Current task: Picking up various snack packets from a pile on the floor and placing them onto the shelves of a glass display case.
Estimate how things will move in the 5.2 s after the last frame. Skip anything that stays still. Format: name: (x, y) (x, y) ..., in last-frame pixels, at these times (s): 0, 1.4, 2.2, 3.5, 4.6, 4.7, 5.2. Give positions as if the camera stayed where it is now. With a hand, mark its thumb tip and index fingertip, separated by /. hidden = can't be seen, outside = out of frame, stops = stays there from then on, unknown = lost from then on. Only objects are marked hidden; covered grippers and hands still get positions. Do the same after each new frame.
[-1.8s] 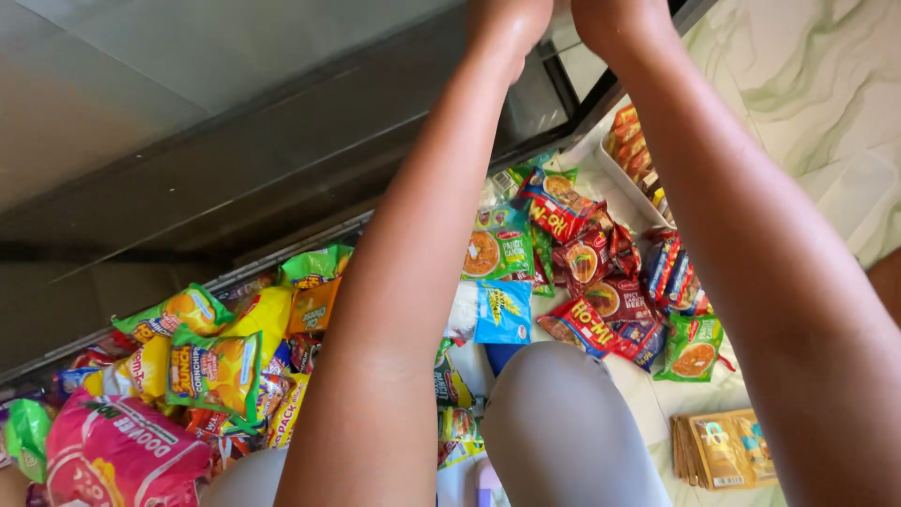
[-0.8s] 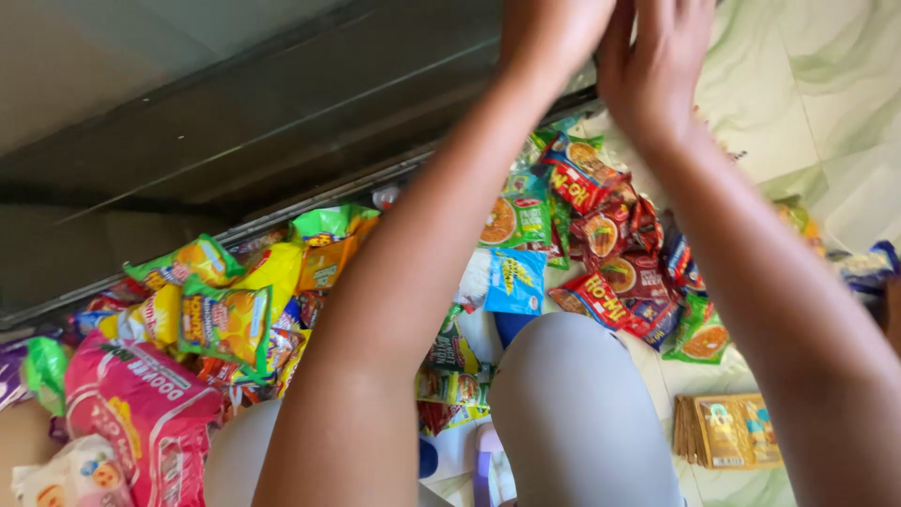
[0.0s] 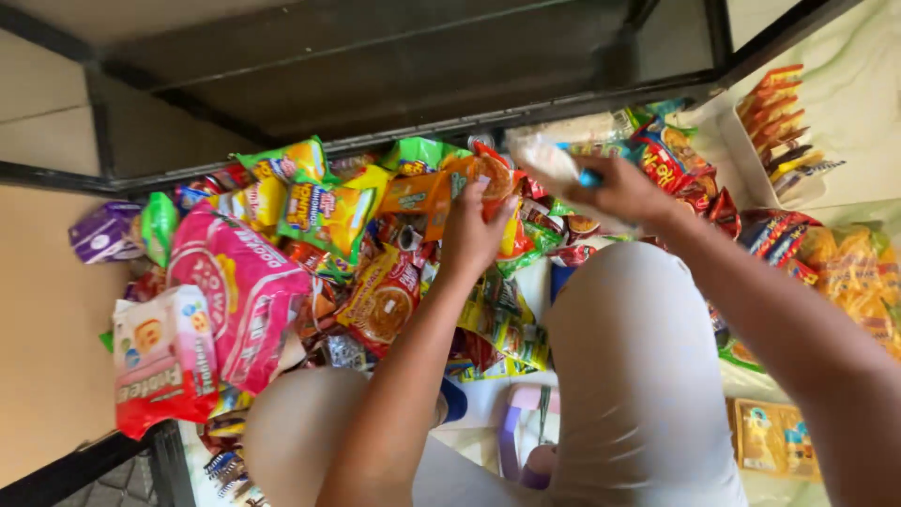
blue misua noodle pack: (552, 165) (410, 328) (322, 291) (405, 275) outside outside outside
orange-red noodle packet: (493, 190) hidden (506, 274) stops
left hand: (517, 207)/(489, 180) (433, 284)/(404, 237) (381, 274)/(356, 228) (443, 278)/(428, 238) (672, 31)/outside (674, 40)/outside (682, 9)/outside
right hand: (565, 200)/(558, 166) (447, 273)/(447, 242) (468, 244)/(477, 209) (467, 282)/(465, 241) outside outside outside

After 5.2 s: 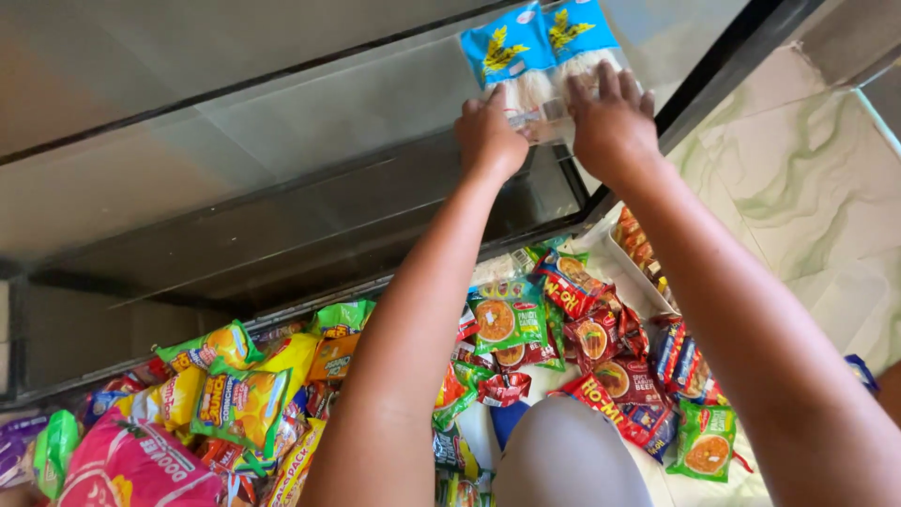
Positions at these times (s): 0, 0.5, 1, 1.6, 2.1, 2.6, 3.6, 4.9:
blue misua noodle pack: (583, 51) (584, 102) stops
blue misua noodle pack: (514, 70) (480, 160) stops
blue misua noodle pack: (500, 268) (500, 268) (500, 268) (430, 276) (309, 384) (340, 381) (288, 377) (282, 417)
orange-red noodle packet: (449, 386) (449, 386) (449, 386) (406, 334) (434, 372) stops
left hand: (528, 126)/(502, 80) (520, 171)/(491, 134) (444, 302)/(435, 277) (418, 338)/(355, 282) (341, 432)/(325, 373) (355, 406)/(325, 367) (351, 410)/(347, 373) (363, 431)/(320, 375)
right hand: (576, 109)/(572, 70) (544, 235)/(534, 221) (468, 288)/(452, 269) (474, 274)/(464, 266) (371, 361)/(347, 337) (374, 433)/(366, 393) (373, 419)/(361, 374) (394, 402)/(383, 369)

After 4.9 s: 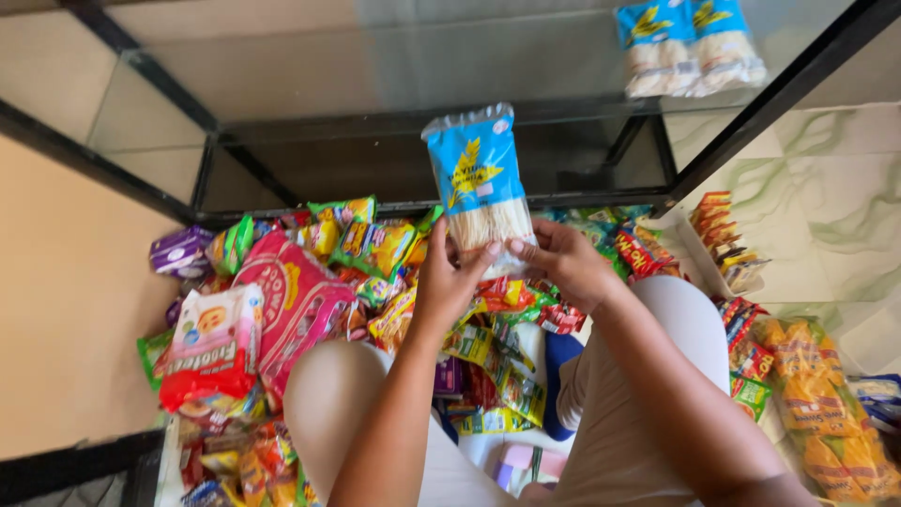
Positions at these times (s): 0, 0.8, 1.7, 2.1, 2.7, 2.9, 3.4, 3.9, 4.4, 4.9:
blue misua noodle pack: (657, 45) (657, 45) (676, 41) (670, 52) (662, 67) stops
blue misua noodle pack: (480, 190) (713, 68) (737, 55) stops
green Pancit Canton packet: (586, 269) (586, 269) (586, 269) (586, 269) (575, 272) (565, 256) (477, 267) (489, 256) (494, 284) (486, 284)
left hand: (497, 247)/(469, 213) (697, 123)/(684, 80) (659, 106)/(666, 56) unknown
right hand: (516, 244)/(506, 230) (726, 111)/(750, 89) (699, 83)/(711, 59) unknown

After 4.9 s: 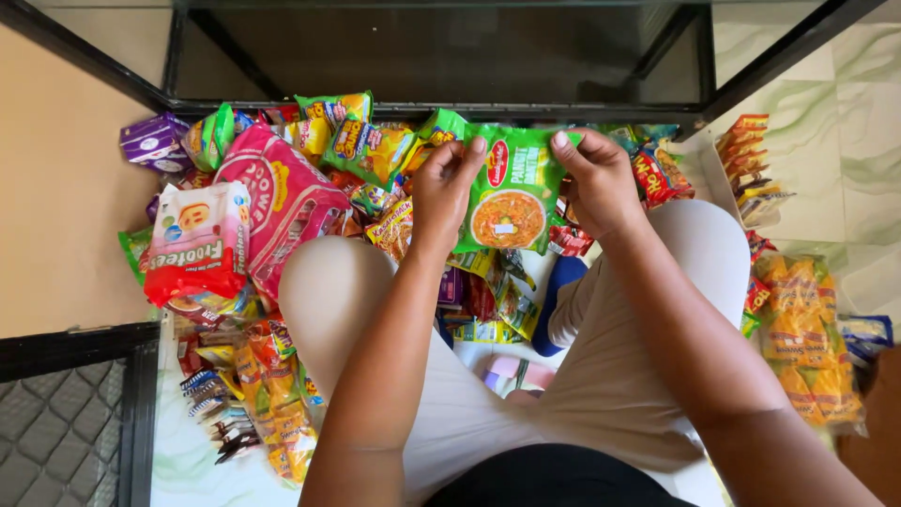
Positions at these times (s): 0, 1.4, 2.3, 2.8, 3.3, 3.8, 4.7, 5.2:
green Pancit Canton packet: (510, 190) (509, 125) (526, 136) (523, 143) (594, 94) outside (627, 147) (631, 145)
left hand: (478, 148)/(476, 166) (505, 171)/(478, 135) (512, 172)/(489, 136) (509, 168)/(487, 134) (578, 102)/(550, 76) outside (602, 148)/(590, 138) (612, 149)/(595, 131)
right hand: (559, 141)/(551, 145) (539, 173)/(533, 145) (543, 162)/(541, 129) (543, 167)/(539, 133) (633, 98)/(647, 61) outside (660, 149)/(659, 136) (657, 152)/(665, 145)

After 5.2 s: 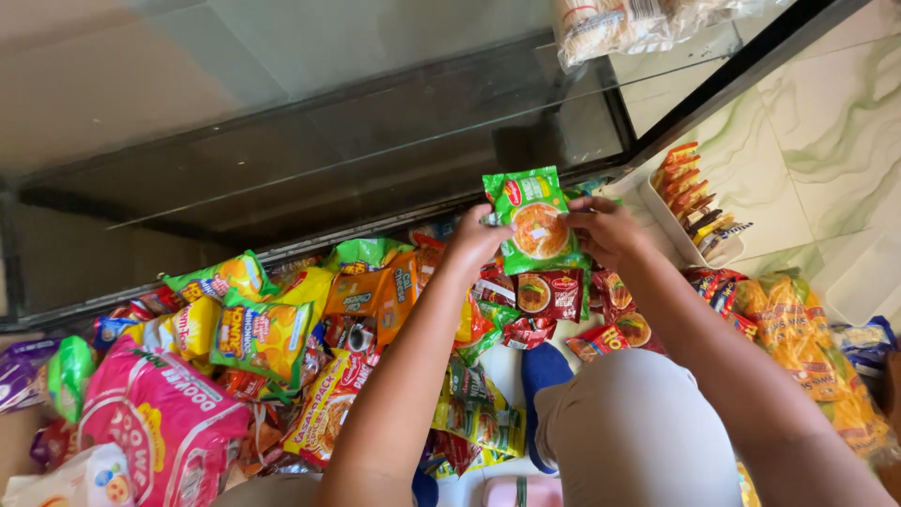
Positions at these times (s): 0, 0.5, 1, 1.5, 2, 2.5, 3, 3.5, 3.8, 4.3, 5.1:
green Pancit Canton packet: (534, 220) (538, 138) (566, 122) (574, 117) (571, 114) (571, 114) (571, 114) (571, 114) (571, 114) (558, 116) (562, 114)
red and blue Ho-Mi packet: (583, 234) (583, 234) (583, 234) (583, 234) (585, 241) (502, 301) (461, 291) (484, 223) (490, 172) (483, 158) (489, 106)
left hand: (516, 228)/(494, 207) (520, 181)/(519, 150) (541, 163)/(545, 131) (545, 157)/(547, 118) (552, 246)/(557, 229) (499, 297)/(502, 293) (449, 300)/(445, 286) (482, 234)/(459, 220) (486, 195)/(462, 166) (490, 191)/(462, 158) (495, 134)/(467, 93)
right hand: (564, 216)/(570, 204) (559, 157)/(565, 132) (577, 160)/(572, 123) (584, 160)/(578, 114) (576, 274)/(600, 235) (515, 335)/(524, 284) (496, 285)/(491, 277) (511, 226)/(519, 224) (515, 178)/(517, 171) (558, 169)/(562, 127) (553, 154)/(537, 113)

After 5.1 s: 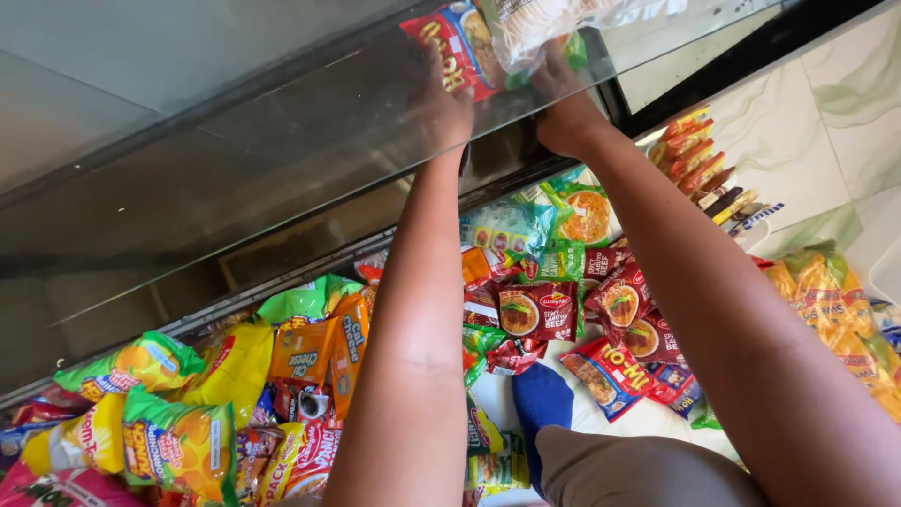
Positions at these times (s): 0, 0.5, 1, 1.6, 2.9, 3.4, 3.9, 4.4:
red and blue Ho-Mi packet: (456, 52) (469, 87) stops
small red coffee sachet: (480, 310) (480, 310) (457, 299) outside outside outside outside hidden
left hand: (468, 87)/(425, 37) (437, 224)/(429, 210) (416, 319)/(405, 301) (314, 504)/(319, 473) outside outside/(313, 491) outside/(322, 470) (636, 86)/outside
right hand: (543, 108)/(518, 56) (478, 259)/(473, 239) (475, 303)/(478, 293) outside outside outside/(361, 501) outside/(403, 505) unknown

